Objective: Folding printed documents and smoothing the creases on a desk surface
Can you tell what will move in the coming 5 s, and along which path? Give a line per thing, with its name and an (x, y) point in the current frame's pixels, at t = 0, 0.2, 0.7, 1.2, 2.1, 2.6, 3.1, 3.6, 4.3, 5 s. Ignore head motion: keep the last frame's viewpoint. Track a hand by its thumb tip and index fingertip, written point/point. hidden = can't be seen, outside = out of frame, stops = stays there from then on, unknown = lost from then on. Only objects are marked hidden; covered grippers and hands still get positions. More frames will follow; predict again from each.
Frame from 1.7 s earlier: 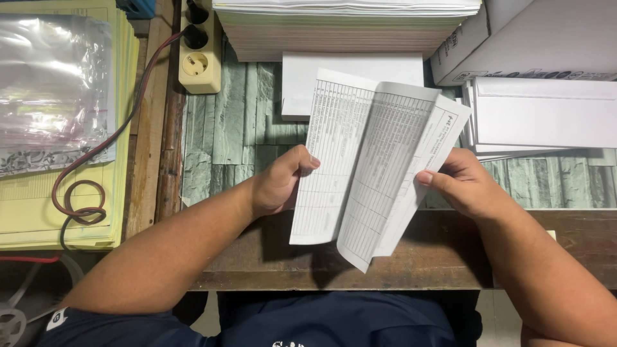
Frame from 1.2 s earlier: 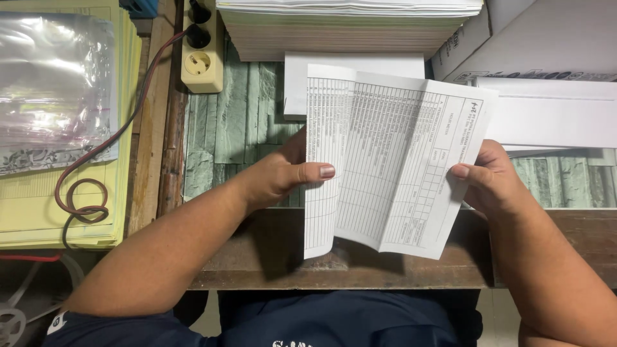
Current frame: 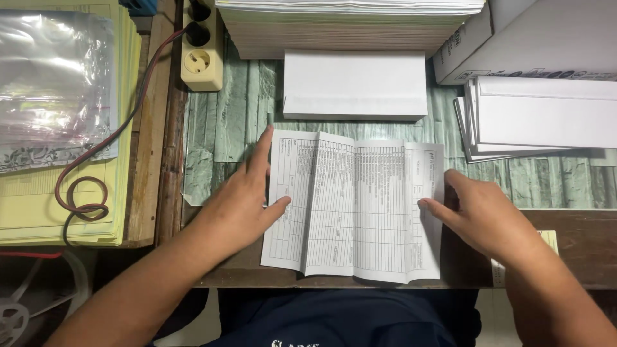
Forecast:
left hand: (291, 203)/(266, 124) (287, 205)/(297, 147) (323, 230)/(310, 172) (305, 237)/(339, 199) (345, 231)/(331, 185) (346, 232)/(324, 178) (343, 231)/(309, 176) (330, 235)/(286, 176) (345, 241)/(355, 178) (353, 237)/(308, 153)
right hand: (423, 205)/(456, 208) (423, 206)/(437, 161) (391, 226)/(405, 182) (398, 234)/(376, 195) (355, 229)/(382, 180) (356, 230)/(386, 178) (359, 237)/(394, 182) (365, 240)/(399, 183) (352, 234)/(356, 174) (366, 213)/(404, 155)

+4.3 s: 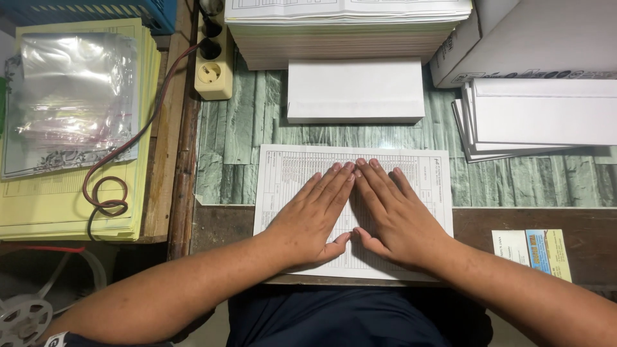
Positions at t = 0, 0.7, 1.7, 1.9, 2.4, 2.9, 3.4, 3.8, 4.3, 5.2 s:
left hand: (346, 238)/(354, 177) (352, 233)/(309, 154) (349, 250)/(343, 189) (330, 251)/(318, 187) (346, 239)/(328, 154) (337, 225)/(326, 156) (297, 199)/(289, 157) (352, 239)/(342, 188) (301, 219)/(283, 179) (332, 247)/(275, 187)
right hand: (353, 231)/(355, 174) (367, 211)/(403, 156) (356, 261)/(363, 201) (375, 267)/(387, 200) (390, 234)/(387, 173) (359, 214)/(364, 158) (414, 214)/(415, 167) (363, 241)/(374, 190) (400, 237)/(413, 191) (399, 259)/(431, 196)

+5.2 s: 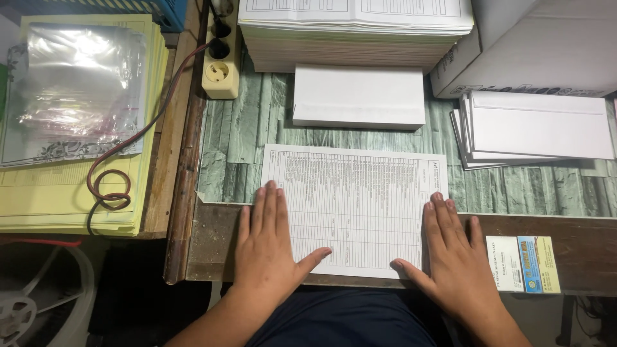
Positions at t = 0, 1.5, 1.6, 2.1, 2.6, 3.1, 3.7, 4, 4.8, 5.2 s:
white printed form sheet: (353, 212) outside outside outside outside outside outside outside outside outside
left hand: (332, 250)/(279, 188) outside outside (265, 28)/(275, 16) (290, 46)/(290, 10) (300, 43)/(286, 3) (297, 38)/outside (288, 41)/(294, 5) outside outside
right hand: (396, 263)/(429, 202) outside outside (450, 23)/(438, 17) (435, 46)/(416, 8) (426, 55)/(414, 3) (424, 54)/(415, 1) (427, 48)/(420, 10) outside outside

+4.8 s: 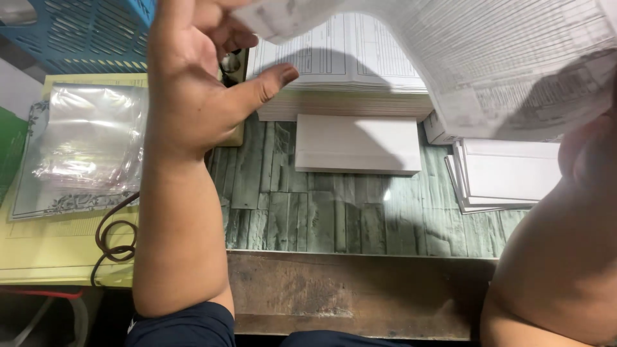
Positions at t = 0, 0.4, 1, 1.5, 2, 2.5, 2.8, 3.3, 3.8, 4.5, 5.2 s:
white printed form sheet: (443, 39) (424, 65) (351, 76) (352, 59) (352, 52) (348, 39) (346, 33) (352, 52) stops
white envelope: (525, 172) (525, 172) (525, 172) (525, 172) (525, 172) (525, 172) (525, 172) (525, 172) (525, 172) (539, 187) (352, 200)
left hand: (297, 71)/outside (261, 14)/outside (244, 26)/(235, 11) (235, 9)/outside (310, 91)/(313, 76) (333, 100)/(318, 77) (330, 98)/(314, 62) (339, 101)/(327, 62) (367, 123)/(362, 83) (376, 316)/(376, 303) (341, 196)/(335, 166)
right hand: (613, 102)/(612, 70) (604, 39)/(570, 45) (399, 128)/(400, 92) (384, 112)/(379, 99) (385, 111)/(391, 83) (375, 113)/(387, 77) (375, 111)/(388, 72) (375, 117)/(388, 77) (527, 160)/(515, 148) (540, 208)/(533, 198) (376, 221)/(365, 225)

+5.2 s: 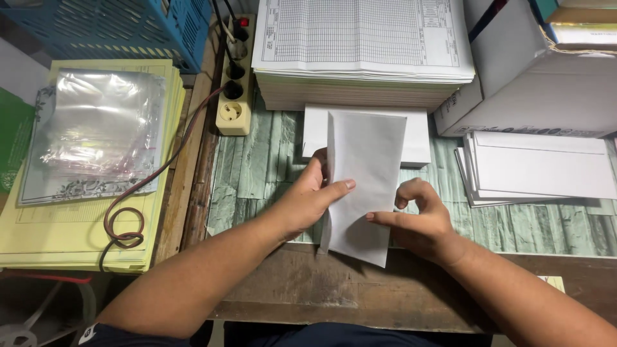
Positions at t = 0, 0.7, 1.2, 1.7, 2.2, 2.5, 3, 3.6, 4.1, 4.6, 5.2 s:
white envelope: (364, 188) (385, 176) (388, 167) (386, 168) (384, 174) (385, 177) (495, 166) (382, 180) (375, 146) (378, 133) (374, 135)
folded white printed sheet: hidden hidden hidden hidden (349, 171) (344, 172) (332, 185) (338, 233) (348, 225) (338, 224) (350, 229)
left hand: (349, 186)/(343, 156) (339, 175)/(332, 154) (357, 183)/(354, 174) (356, 189)/(346, 188) (356, 184)/(342, 188) (353, 177)/(340, 182) (323, 176)/(337, 163) (354, 193)/(347, 210) (355, 183)/(361, 188) (357, 217)/(362, 182) (345, 175)/(307, 125)
right hand: (384, 212)/(373, 216) (408, 180)/(418, 164) (399, 188)/(399, 178) (392, 193)/(392, 177) (395, 188)/(403, 160) (396, 191)/(406, 156) (458, 166)/(476, 114) (424, 172)/(416, 136) (453, 150)/(462, 127) (409, 170)/(419, 127) (417, 168)/(441, 125)

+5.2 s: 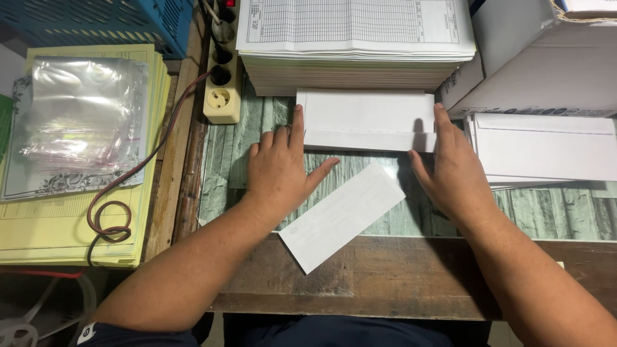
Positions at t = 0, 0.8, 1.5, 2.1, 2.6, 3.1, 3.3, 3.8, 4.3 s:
folded white printed sheet: (342, 217) (342, 217) (342, 216) (344, 218) (347, 221) (351, 225) (345, 226) (350, 248) (363, 224)
left hand: (336, 162)/(295, 110) (313, 150)/(300, 108) (339, 179)/(342, 162) (339, 188)/(341, 177) (344, 201)/(345, 195) (344, 211)/(354, 188) (346, 224)/(356, 196) (349, 251)/(352, 218) (354, 232)/(355, 210)
right hand: (412, 153)/(437, 107) (414, 154)/(428, 115) (374, 211)/(363, 181) (375, 216)/(370, 185) (382, 220)/(376, 192) (387, 197)/(385, 189) (403, 189)/(402, 173) (389, 218)/(383, 213) (398, 198)/(399, 179)

